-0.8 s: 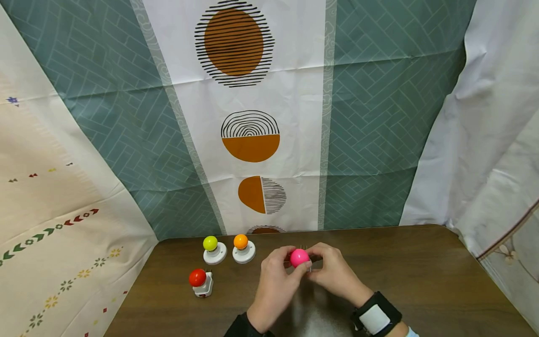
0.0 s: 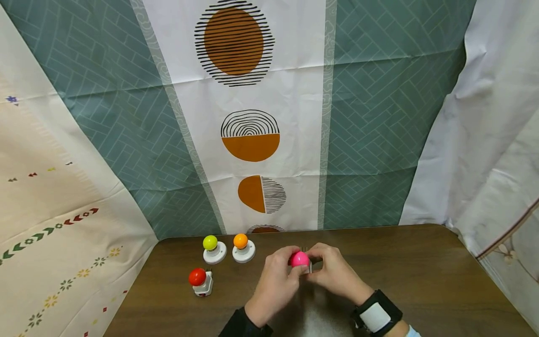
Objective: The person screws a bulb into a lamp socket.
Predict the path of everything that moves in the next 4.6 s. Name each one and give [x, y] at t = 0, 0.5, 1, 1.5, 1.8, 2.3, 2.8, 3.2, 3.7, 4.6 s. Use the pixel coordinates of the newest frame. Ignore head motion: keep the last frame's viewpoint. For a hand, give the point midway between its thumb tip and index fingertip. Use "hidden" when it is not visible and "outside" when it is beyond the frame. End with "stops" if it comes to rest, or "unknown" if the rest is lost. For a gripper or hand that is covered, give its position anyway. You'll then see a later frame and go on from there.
pink light bulb: [300, 260] [301, 256] [299, 259] [301, 261] [301, 262] [301, 256] [300, 256] [301, 257] [294, 258] [240, 265]
white square lamp socket: [307, 269] [306, 267] [306, 268] [307, 270] [307, 271] [304, 267] [303, 266] [303, 267] [299, 269] [245, 277]
left hand: [302, 260] [302, 254] [302, 259] [303, 262] [303, 262] [300, 257] [298, 260] [302, 263] [296, 265] [241, 272]
right hand: [298, 270] [301, 266] [299, 271] [299, 272] [298, 273] [300, 266] [299, 266] [299, 267] [297, 268] [312, 261]

